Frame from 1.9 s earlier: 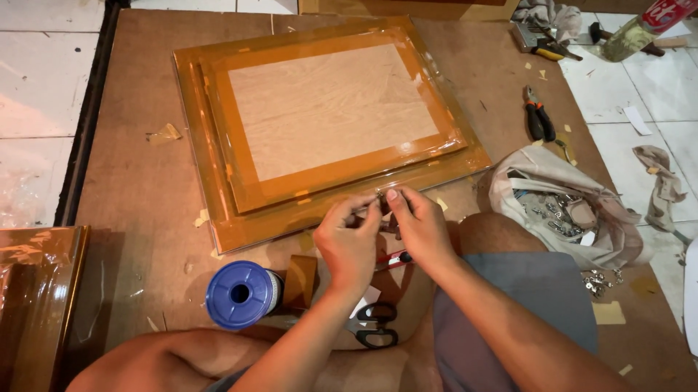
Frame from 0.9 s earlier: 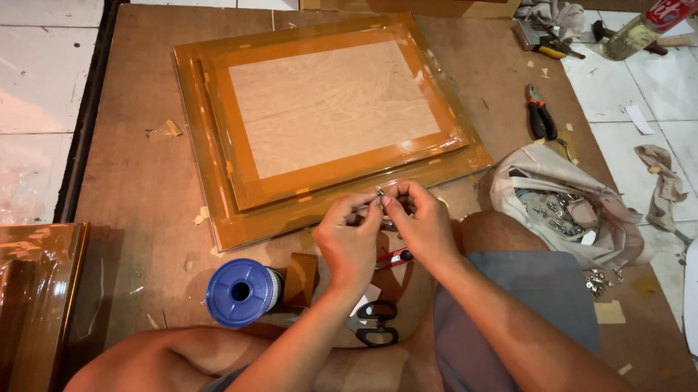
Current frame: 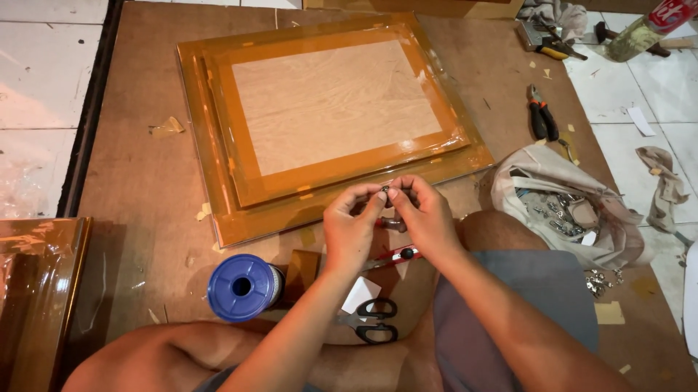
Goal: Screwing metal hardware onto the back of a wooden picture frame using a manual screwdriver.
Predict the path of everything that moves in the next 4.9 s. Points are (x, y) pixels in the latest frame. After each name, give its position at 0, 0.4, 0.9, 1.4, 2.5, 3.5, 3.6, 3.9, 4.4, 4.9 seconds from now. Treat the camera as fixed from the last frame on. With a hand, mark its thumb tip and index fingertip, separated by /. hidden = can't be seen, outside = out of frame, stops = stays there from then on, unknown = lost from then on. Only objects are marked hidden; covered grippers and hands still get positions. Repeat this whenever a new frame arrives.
screwdriver with red collar: (387, 223) (363, 204) (335, 182) (346, 129) (461, 102) (218, 168) (214, 166) (215, 155) (192, 134) (175, 135)
small metal hanger with screw: (386, 189) (398, 197) (214, 166) (215, 159) (187, 138) (212, 146) (213, 146) (210, 146) (225, 153) (223, 153)
left hand: (384, 199)/(382, 189) (396, 206)/(395, 190) (210, 171)/(207, 163) (214, 162)/(212, 165) (183, 144)/(186, 144) (205, 152)/(208, 145) (204, 152)/(206, 146) (205, 151)/(208, 145) (216, 162)/(219, 156) (216, 159)/(219, 155)
right hand: (393, 191)/(389, 191) (382, 228)/(386, 211) (341, 198)/(339, 181) (354, 144)/(354, 136) (468, 112)/(462, 108) (258, 198)/(246, 172) (256, 194)/(246, 169) (260, 187)/(252, 160) (258, 156)/(248, 136) (243, 154)/(233, 135)

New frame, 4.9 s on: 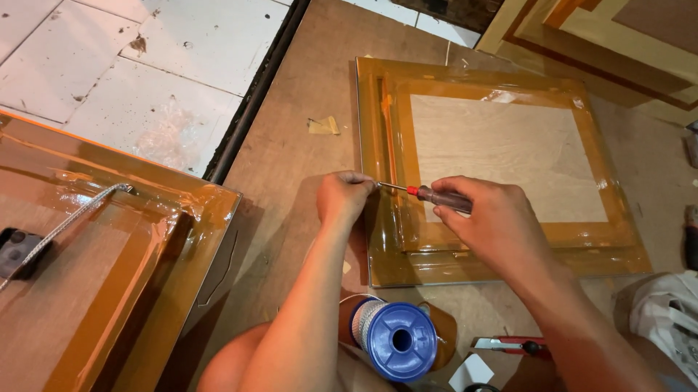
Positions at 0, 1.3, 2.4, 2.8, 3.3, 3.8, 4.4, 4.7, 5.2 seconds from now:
screwdriver with red collar: (421, 193) (408, 178) (390, 172) (398, 170) (393, 173) (398, 179) (398, 171) stops
right hand: (442, 214)/(436, 190) (432, 183)/(415, 167) (400, 175)/(398, 176) (395, 144)/(432, 156) (393, 164)/(416, 170) (423, 179)/(415, 182) (417, 169)/(411, 169) (400, 143)/(423, 152) (395, 154)/(413, 168)

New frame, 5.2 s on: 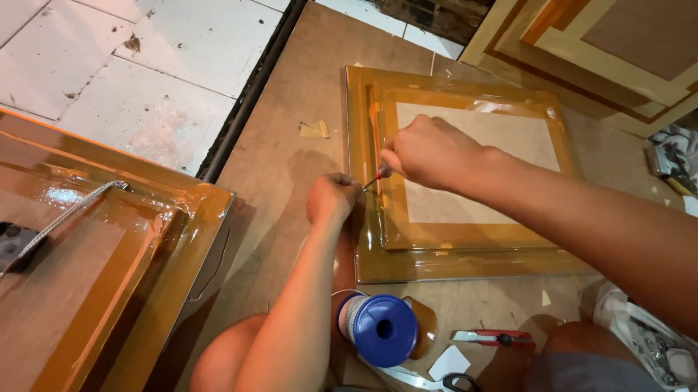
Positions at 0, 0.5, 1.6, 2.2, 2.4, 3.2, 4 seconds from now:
right hand: (383, 155)/(401, 171) (401, 163)/(411, 174) (414, 157)/(397, 163) (400, 157)/(392, 164) (384, 151)/(394, 154) (387, 145)/(396, 126) (408, 167)/(395, 168)

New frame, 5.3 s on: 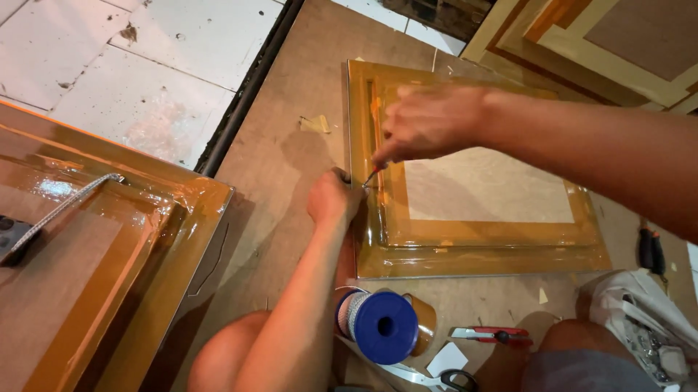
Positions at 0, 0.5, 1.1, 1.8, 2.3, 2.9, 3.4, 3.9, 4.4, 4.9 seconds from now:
screwdriver with red collar: (381, 164) (385, 158) (383, 158) (378, 157) (381, 164) (378, 165) (373, 170) (435, 157) (447, 165) (452, 162)
left hand: (358, 192)/(348, 183) (362, 197)/(349, 188) (353, 197)/(347, 186) (358, 192)/(346, 189) (356, 198)/(346, 192) (355, 198)/(344, 190) (354, 196)/(346, 194) (360, 197)/(362, 193) (372, 192)/(368, 197) (366, 193)/(370, 191)
right hand: (395, 155)/(390, 161) (418, 146)/(384, 151) (394, 161)/(369, 122) (386, 154)/(380, 155) (382, 150)/(394, 153) (375, 149)/(379, 150) (378, 173)/(372, 172) (454, 167)/(449, 167) (456, 183)/(454, 182) (464, 182)/(460, 178)

